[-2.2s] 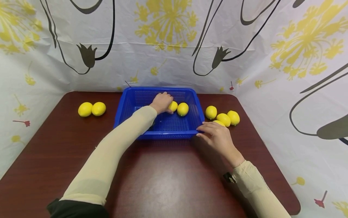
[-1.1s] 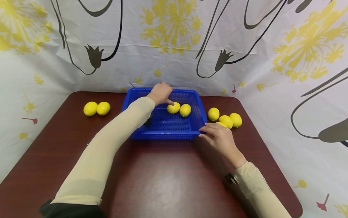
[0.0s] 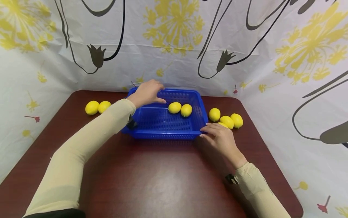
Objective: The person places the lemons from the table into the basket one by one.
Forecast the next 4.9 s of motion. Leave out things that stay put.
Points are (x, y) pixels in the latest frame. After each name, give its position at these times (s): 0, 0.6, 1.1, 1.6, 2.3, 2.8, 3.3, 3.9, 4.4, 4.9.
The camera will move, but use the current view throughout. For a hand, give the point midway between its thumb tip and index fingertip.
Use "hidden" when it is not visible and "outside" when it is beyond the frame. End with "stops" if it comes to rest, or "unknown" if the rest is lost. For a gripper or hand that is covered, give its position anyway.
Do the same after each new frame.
yellow lemon: (104, 107) (104, 107) (104, 107) (104, 107) (104, 107) (104, 107) (106, 107) (107, 106) (108, 107) (109, 100)
left hand: (168, 97) (149, 91) (130, 88) (118, 90) (111, 98) (111, 103) (110, 107) (109, 108) (110, 108) (110, 102)

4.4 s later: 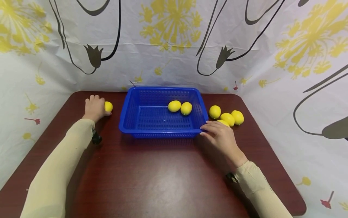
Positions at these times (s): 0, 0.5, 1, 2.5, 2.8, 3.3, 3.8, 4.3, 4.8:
yellow lemon: (107, 107) (108, 100) (109, 90) (124, 79) (131, 77) (139, 77) (149, 84) (155, 89) (158, 94)
left hand: (109, 108) (109, 102) (112, 93) (127, 82) (133, 80) (143, 80) (153, 85) (159, 90) (162, 96)

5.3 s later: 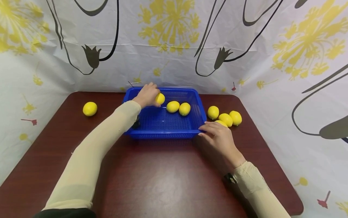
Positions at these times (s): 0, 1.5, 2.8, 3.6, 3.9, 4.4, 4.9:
yellow lemon: (159, 99) (163, 105) (163, 106) (161, 106) stops
left hand: (163, 101) (167, 107) (168, 108) (167, 106) (167, 100) (165, 95) (155, 92)

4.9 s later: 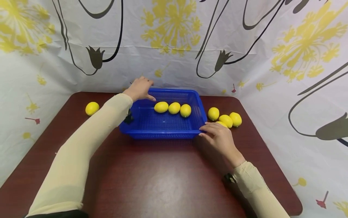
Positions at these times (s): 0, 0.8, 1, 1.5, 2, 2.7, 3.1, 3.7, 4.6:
yellow lemon: (92, 109) (92, 109) (92, 109) (92, 109) (92, 109) (94, 108) (94, 107) (94, 107) (97, 96)
left hand: (157, 93) (125, 88) (117, 88) (106, 94) (99, 103) (96, 110) (96, 111) (95, 110) (98, 98)

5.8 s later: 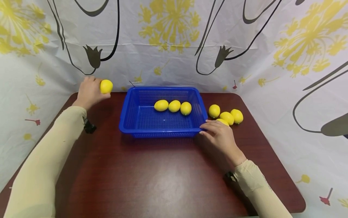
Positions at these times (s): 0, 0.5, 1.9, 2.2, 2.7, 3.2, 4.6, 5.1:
yellow lemon: (106, 87) (116, 86) (141, 89) (145, 89) (149, 89) (151, 93) (153, 103) (153, 104)
left hand: (108, 88) (119, 87) (144, 91) (147, 91) (151, 91) (153, 96) (154, 106) (154, 107)

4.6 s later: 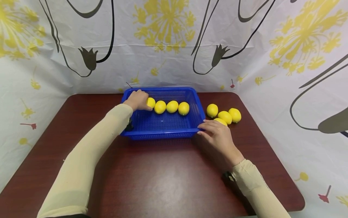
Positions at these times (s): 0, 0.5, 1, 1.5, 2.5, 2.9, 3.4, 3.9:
left hand: (151, 107) (151, 108) (152, 107) (151, 108) (150, 101) (148, 96) (139, 104) (130, 123)

